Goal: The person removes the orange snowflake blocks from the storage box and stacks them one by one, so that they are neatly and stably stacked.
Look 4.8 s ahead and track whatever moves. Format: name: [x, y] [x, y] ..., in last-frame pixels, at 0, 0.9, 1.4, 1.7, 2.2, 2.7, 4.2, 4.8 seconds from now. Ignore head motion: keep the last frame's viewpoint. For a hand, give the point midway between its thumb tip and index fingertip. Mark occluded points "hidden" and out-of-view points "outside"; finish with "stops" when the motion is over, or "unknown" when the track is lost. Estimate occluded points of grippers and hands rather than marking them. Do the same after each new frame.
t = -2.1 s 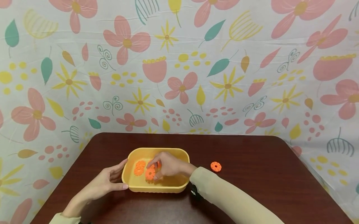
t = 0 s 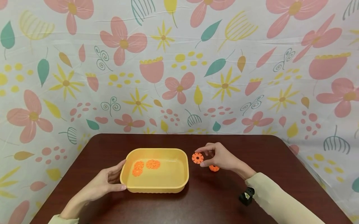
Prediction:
orange snowflake block: [197, 158] [214, 164] stops
right hand: [204, 159] [221, 164] [221, 165] [221, 166] [220, 165] [221, 166] [202, 154] [184, 157]

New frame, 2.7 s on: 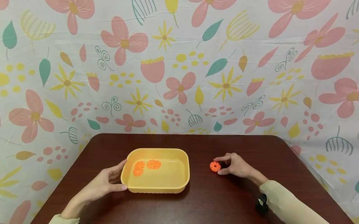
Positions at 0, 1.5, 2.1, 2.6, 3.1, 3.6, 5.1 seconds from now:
right hand: [222, 166] [203, 155] [185, 157] [167, 165] [161, 166] [159, 167] [158, 171]

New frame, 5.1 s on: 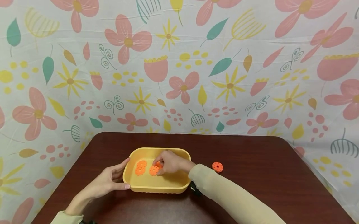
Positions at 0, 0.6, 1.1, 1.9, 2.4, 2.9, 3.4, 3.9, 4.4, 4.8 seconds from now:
orange snowflake block: [154, 170] [153, 171] [155, 169] [163, 165] [168, 163] [176, 162] [188, 159] [204, 158] [216, 160] [221, 163]
right hand: [161, 171] [159, 171] [161, 170] [169, 166] [175, 164] [183, 162] [195, 160] [211, 159] [224, 160] [228, 163]

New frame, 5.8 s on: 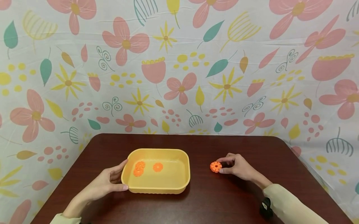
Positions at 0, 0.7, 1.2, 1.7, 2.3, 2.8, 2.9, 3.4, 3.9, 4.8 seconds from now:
right hand: [223, 167] [223, 166] [223, 165] [216, 163] [194, 163] [175, 165] [173, 166] [165, 168] stops

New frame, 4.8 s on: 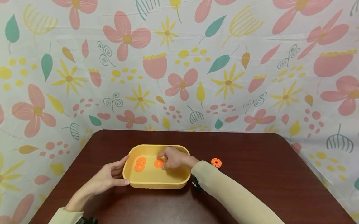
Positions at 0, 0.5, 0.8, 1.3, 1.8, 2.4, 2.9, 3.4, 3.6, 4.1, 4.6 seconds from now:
orange snowflake block: [159, 164] [157, 167] [157, 166] [157, 168] [156, 169] [155, 168] [162, 161] [178, 153] [185, 151] [205, 153] [219, 158]
right hand: [165, 163] [163, 167] [164, 167] [163, 169] [162, 171] [162, 169] [166, 162] [183, 154] [190, 153] [211, 154] [225, 159]

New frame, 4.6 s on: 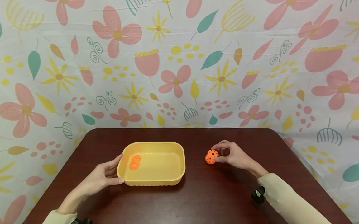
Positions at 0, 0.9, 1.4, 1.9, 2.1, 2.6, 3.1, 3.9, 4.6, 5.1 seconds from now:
right hand: [219, 155] [217, 158] [216, 158] [217, 158] [219, 158] [210, 154] [186, 154] [155, 162] [152, 160] [148, 157]

